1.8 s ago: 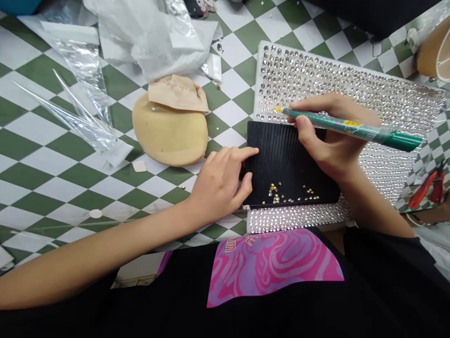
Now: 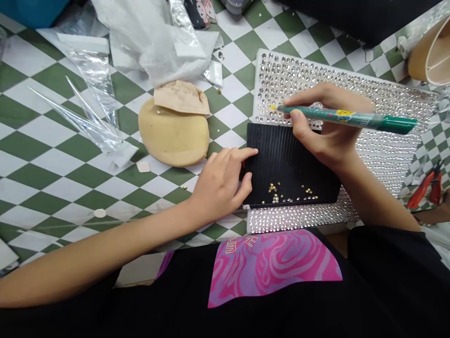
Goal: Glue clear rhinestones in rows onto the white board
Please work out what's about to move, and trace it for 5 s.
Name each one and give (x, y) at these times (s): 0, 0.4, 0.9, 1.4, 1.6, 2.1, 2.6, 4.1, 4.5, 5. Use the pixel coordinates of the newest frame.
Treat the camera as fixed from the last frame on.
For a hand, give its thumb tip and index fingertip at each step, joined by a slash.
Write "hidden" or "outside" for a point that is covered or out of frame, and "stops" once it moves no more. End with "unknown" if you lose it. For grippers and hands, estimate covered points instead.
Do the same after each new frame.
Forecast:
green rhinestone picker pen with yellow tip: (343, 116) (335, 119) (353, 212) (340, 222) (365, 213) (342, 126) (338, 126) (342, 225) (364, 129) (330, 122)
right hand: (292, 112)/(287, 112) (287, 114)/(282, 115) (302, 195)/(291, 193) (300, 211)/(290, 213) (309, 197)/(300, 196) (288, 115)/(284, 119) (285, 117)/(283, 121) (301, 213)/(292, 216) (302, 125)/(297, 128) (281, 118)/(278, 122)

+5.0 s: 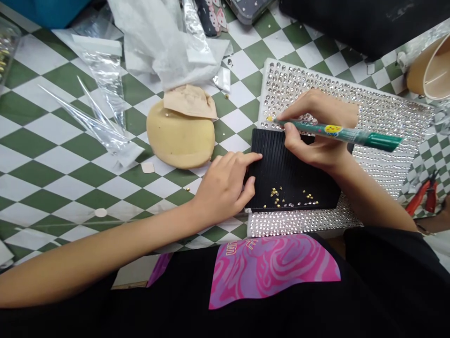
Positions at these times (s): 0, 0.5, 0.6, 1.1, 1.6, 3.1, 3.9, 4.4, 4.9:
green rhinestone picker pen with yellow tip: (334, 131) (373, 147) (387, 180) (348, 232) (394, 177) (334, 129) (387, 169) (352, 238) (392, 184)
right hand: (286, 125)/(283, 129) (307, 136)/(302, 139) (309, 166)/(306, 169) (304, 219)/(298, 222) (322, 161)/(321, 158) (288, 121)/(284, 125) (318, 155)/(324, 133) (309, 221)/(303, 221) (321, 164)/(324, 155)

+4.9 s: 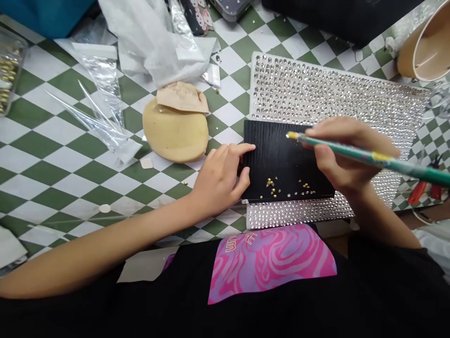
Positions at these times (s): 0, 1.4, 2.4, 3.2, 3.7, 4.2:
green rhinestone picker pen with yellow tip: (376, 159) outside (414, 174) outside (403, 194) (394, 208)
black grooved tray: (292, 161) (292, 161) (289, 163) (330, 156) (321, 157) (317, 157)
small clear rhinestone: hidden hidden (286, 195) (336, 189) (324, 188) (319, 189)
left hand: (245, 168)/(253, 150) (245, 167)/(252, 150) (252, 167)/(241, 145) (296, 161)/(272, 161) (298, 161)/(282, 161) (291, 164)/(274, 154)
right hand: (310, 149)/(309, 137) (373, 83)/(383, 56) (382, 157)/(400, 144) (404, 163)/(421, 149) (367, 193)/(374, 183) (358, 203)/(359, 201)

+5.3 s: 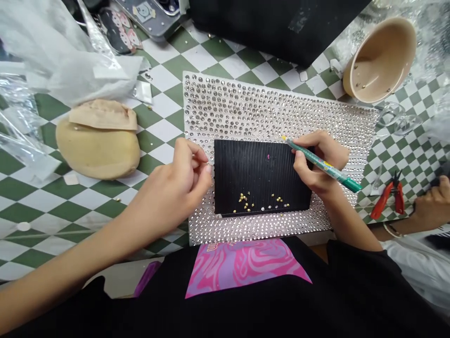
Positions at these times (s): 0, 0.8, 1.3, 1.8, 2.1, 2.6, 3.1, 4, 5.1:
green rhinestone picker pen with yellow tip: (323, 165) (337, 205) (321, 241) (357, 203) (333, 155) (328, 155) (354, 212) (351, 230) (312, 158)
left hand: (209, 170)/(202, 163) (209, 170)/(209, 180) (208, 171)/(219, 171) stops
right hand: (295, 155)/(294, 148) (306, 190)/(307, 175) (287, 224)/(282, 224) (314, 180)/(315, 174) (295, 142)/(291, 140) (290, 144)/(287, 142) (319, 188)/(322, 175) (314, 206)/(313, 201) (277, 147)/(273, 142)

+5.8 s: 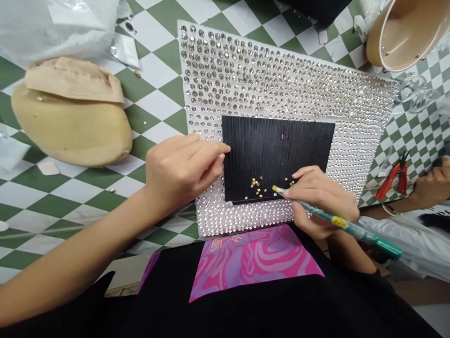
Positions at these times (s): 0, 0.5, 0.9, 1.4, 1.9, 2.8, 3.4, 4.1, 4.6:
green rhinestone picker pen with yellow tip: (338, 222) (333, 229) (374, 148) (342, 122) (353, 129) (336, 129) (343, 128) (364, 170) (313, 225)
small clear rhinestone: (275, 194) (276, 195) (290, 124) hidden hidden hidden hidden hidden hidden
right hand: (290, 199)/(284, 199) (294, 208)/(288, 211) (315, 133)/(309, 130) (290, 114)/(286, 118) (303, 117)/(295, 117) (288, 120)/(282, 120) (295, 119)/(287, 119) (309, 157)/(306, 130) (275, 204)/(270, 200)

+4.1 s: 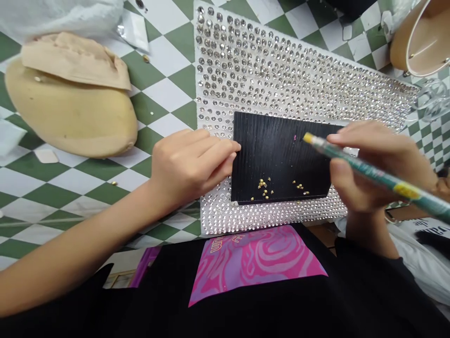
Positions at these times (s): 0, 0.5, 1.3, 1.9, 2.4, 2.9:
green rhinestone picker pen with yellow tip: (390, 182) (323, 233) (377, 200) (354, 137) (345, 142) (335, 141)
right hand: (325, 162)/(328, 134) (283, 207)/(279, 204) (320, 173)/(325, 158) (306, 119)/(301, 99) (297, 120)/(288, 119) (290, 123)/(284, 118)

